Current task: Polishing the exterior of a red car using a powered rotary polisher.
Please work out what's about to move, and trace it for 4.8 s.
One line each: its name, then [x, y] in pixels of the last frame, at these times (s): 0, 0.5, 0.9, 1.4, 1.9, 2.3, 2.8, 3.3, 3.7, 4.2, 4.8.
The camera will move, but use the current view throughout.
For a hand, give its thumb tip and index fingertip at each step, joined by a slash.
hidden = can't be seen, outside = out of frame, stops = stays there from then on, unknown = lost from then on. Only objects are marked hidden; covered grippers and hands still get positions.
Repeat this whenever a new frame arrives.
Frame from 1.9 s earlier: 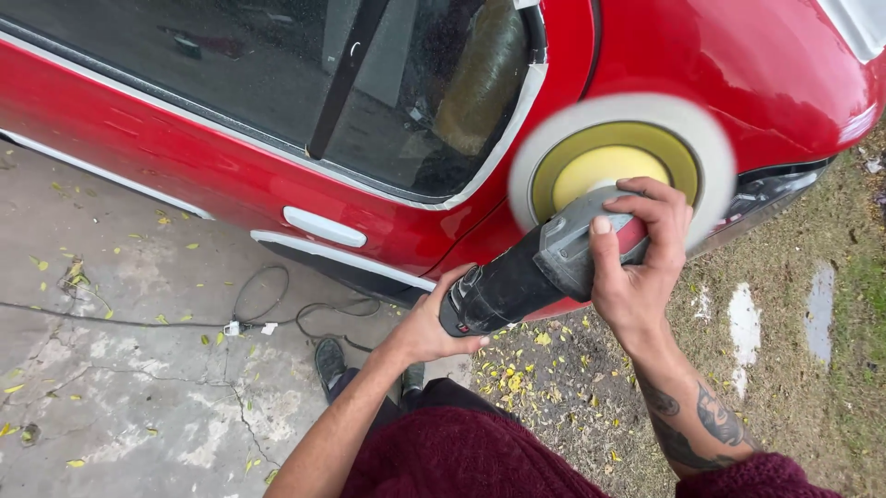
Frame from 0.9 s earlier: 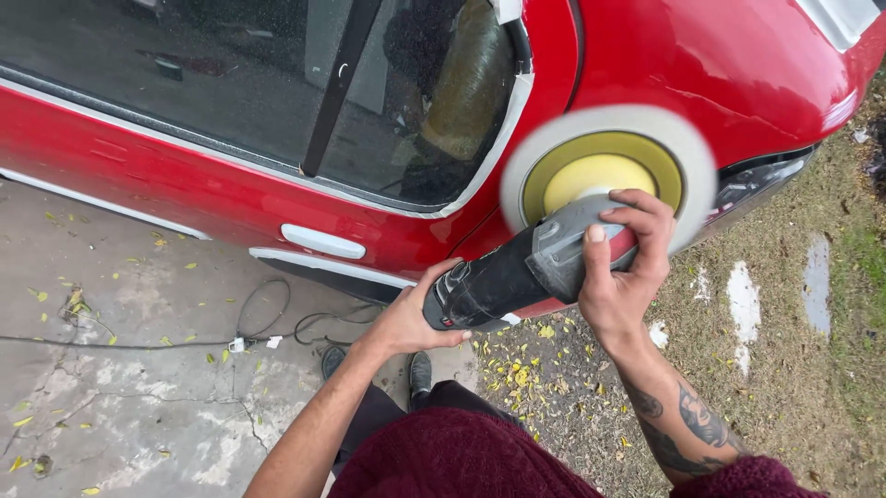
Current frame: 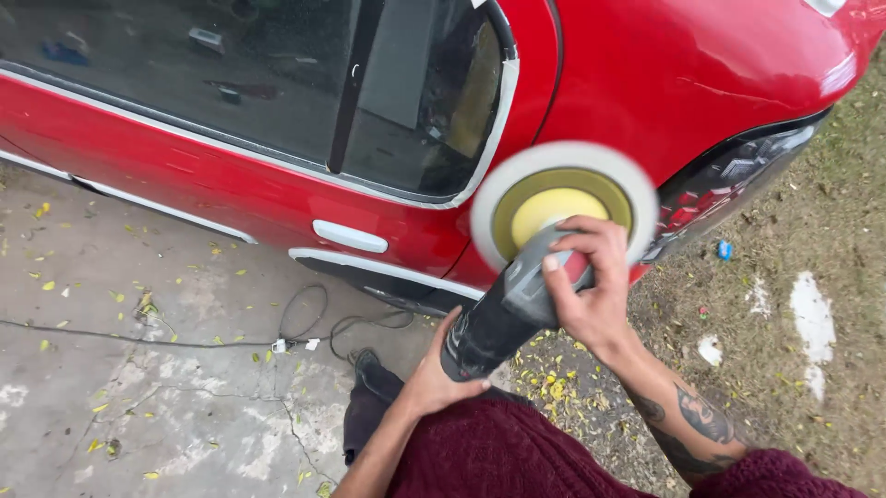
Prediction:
rotary polisher with yellow and white pad: [537, 277] [296, 209] [202, 153] [242, 134] [237, 123] [263, 96] [430, 146] [422, 98] [465, 103] [457, 71] [469, 76]
left hand: [487, 380]/[464, 305] [359, 327]/[337, 303] [309, 290]/[286, 258] [322, 288]/[302, 257] [317, 281]/[299, 252] [324, 272]/[307, 241] [359, 288]/[337, 247] [325, 263]/[305, 221] [340, 247]/[321, 196] [343, 239]/[320, 178] [350, 240]/[323, 176]
right hand: [554, 247]/[566, 235] [451, 166]/[460, 153] [495, 92]/[514, 20] [478, 96]/[512, 39] [528, 120]/[529, 67] [506, 129]/[525, 81] [434, 154]/[504, 108] [434, 77]/[482, 46] [474, 77]/[522, 60] [472, 45]/[520, 27] [486, 53]/[530, 41]

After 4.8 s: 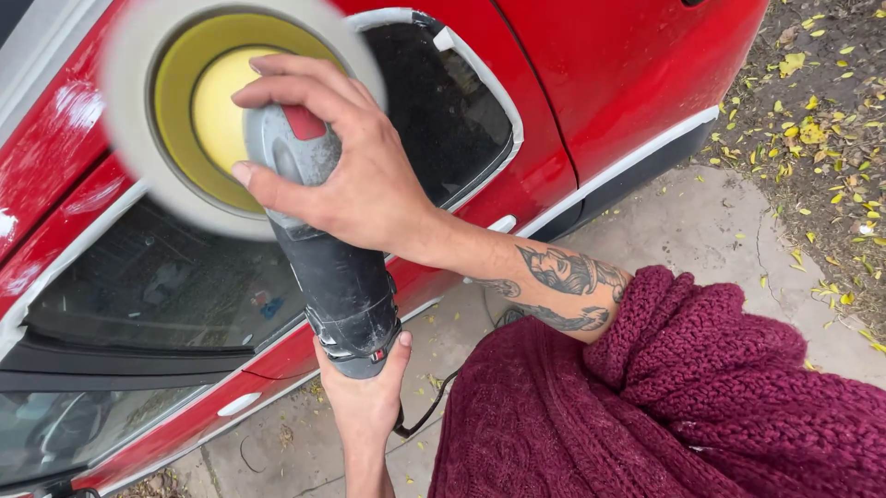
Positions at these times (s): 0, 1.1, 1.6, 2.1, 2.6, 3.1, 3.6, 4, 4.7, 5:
rotary polisher with yellow and white pad: [298, 163] [316, 171] [320, 210] [388, 167] [243, 272] [451, 155] [335, 203] [302, 263] [470, 178] [330, 261]
left hand: [405, 338]/[347, 314] [434, 343]/[386, 323] [460, 348]/[432, 338] [507, 335]/[468, 306] [448, 374]/[442, 372] [543, 336]/[500, 299] [489, 353]/[461, 333] [478, 371]/[470, 372] [552, 349]/[505, 306] [489, 371]/[463, 350]
right hand: [256, 179]/[259, 117] [273, 188]/[276, 123] [266, 256]/[243, 182] [327, 191]/[318, 122] [196, 329]/[142, 266] [396, 166]/[390, 112] [278, 228]/[259, 174] [242, 308]/[207, 255] [421, 185]/[420, 135] [273, 300]/[249, 253]

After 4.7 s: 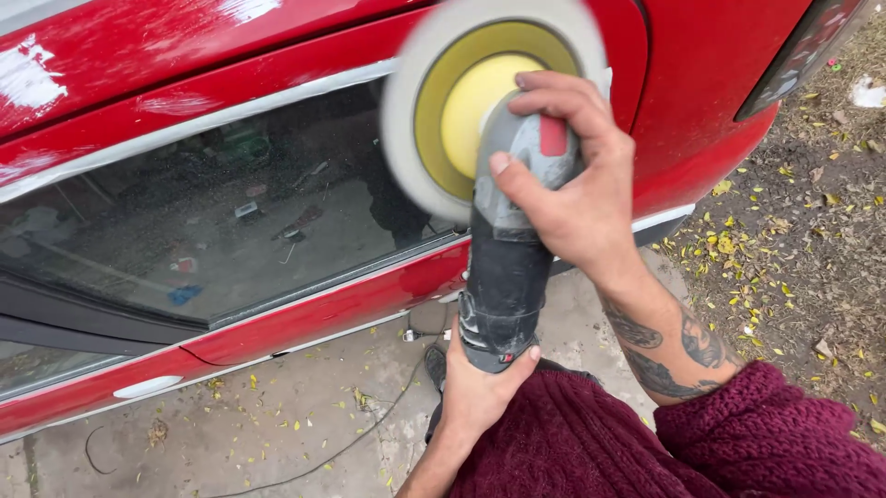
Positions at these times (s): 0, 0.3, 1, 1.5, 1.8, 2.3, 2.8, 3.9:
rotary polisher with yellow and white pad: [523, 173] [363, 211] [521, 172] [389, 194] [247, 234] [460, 142] [528, 122] [277, 191]
left hand: [537, 352]/[496, 306] [465, 365]/[442, 341] [536, 351]/[500, 309] [478, 361]/[448, 330] [418, 369]/[411, 374] [505, 328]/[479, 300] [530, 321]/[489, 273] [425, 361]/[413, 358]
right hand: [501, 159]/[518, 115] [328, 223]/[328, 165] [496, 163]/[509, 116] [353, 204]/[352, 145] [204, 263]/[176, 197] [417, 142]/[423, 85] [505, 101]/[526, 43] [206, 217]/[186, 140]

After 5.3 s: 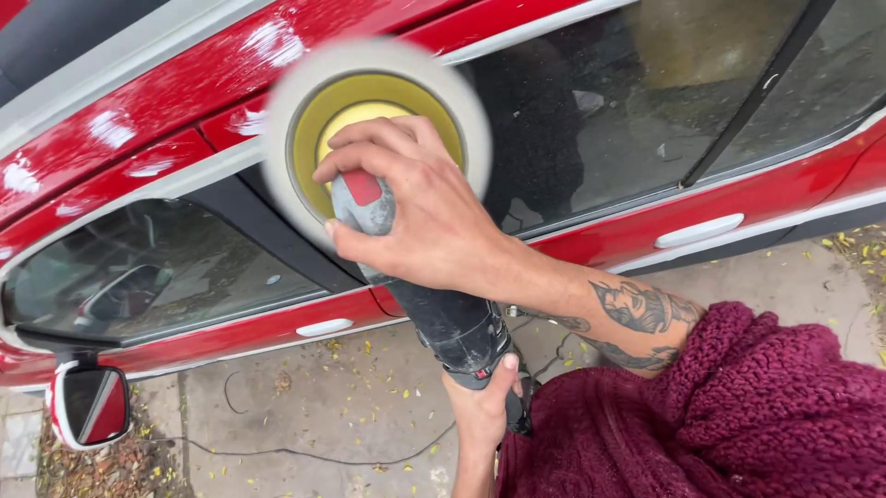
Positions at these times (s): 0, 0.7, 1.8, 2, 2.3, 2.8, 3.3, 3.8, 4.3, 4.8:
rotary polisher with yellow and white pad: [374, 214] [557, 154] [506, 171] [514, 157] [389, 181] [392, 155] [673, 86] [436, 147] [483, 186] [695, 131]
left hand: [510, 354]/[507, 363] [582, 345]/[547, 298] [558, 352]/[531, 320] [563, 344]/[536, 311] [507, 345]/[492, 341] [504, 328]/[495, 327] [645, 305]/[602, 260] [527, 327]/[506, 312] [549, 346]/[526, 320] [664, 329]/[615, 271]
right hand: [340, 231]/[327, 177] [526, 143]/[544, 100] [465, 174]/[472, 122] [474, 155]/[483, 104] [352, 191]/[347, 141] [355, 164]/[351, 103] [653, 54]/outside [407, 153]/[411, 93] [454, 187]/[461, 133] [683, 108]/[716, 58]

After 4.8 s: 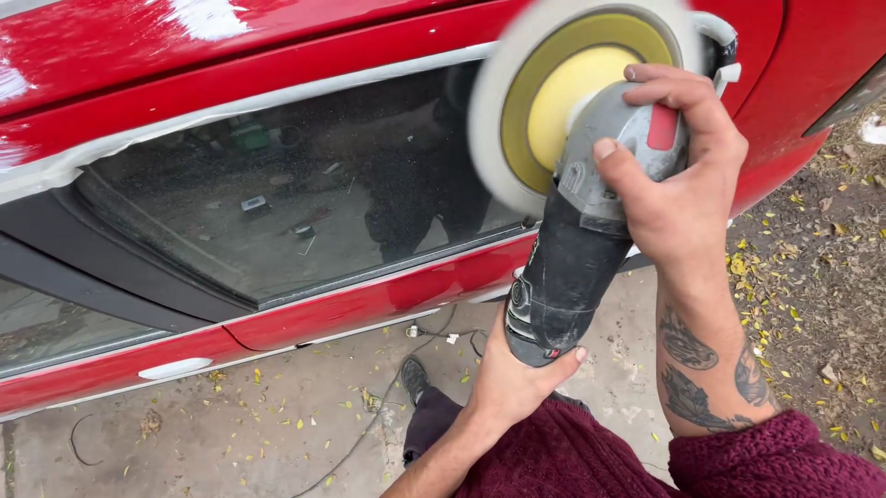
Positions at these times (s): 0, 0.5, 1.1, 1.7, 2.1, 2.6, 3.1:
rotary polisher with yellow and white pad: [609, 163] [458, 174] [271, 227] [469, 141] [233, 186] [378, 147] [478, 121]
left hand: [579, 350]/[537, 290] [492, 362]/[453, 312] [411, 390]/[400, 389] [498, 358]/[456, 309] [398, 392]/[387, 389] [454, 370]/[433, 347] [506, 359]/[463, 306]
right hand: [598, 144]/[628, 99] [418, 169]/[435, 118] [209, 252]/[200, 187] [422, 123]/[438, 63] [166, 210]/[153, 132] [328, 140]/[324, 70] [456, 87]/[465, 23]

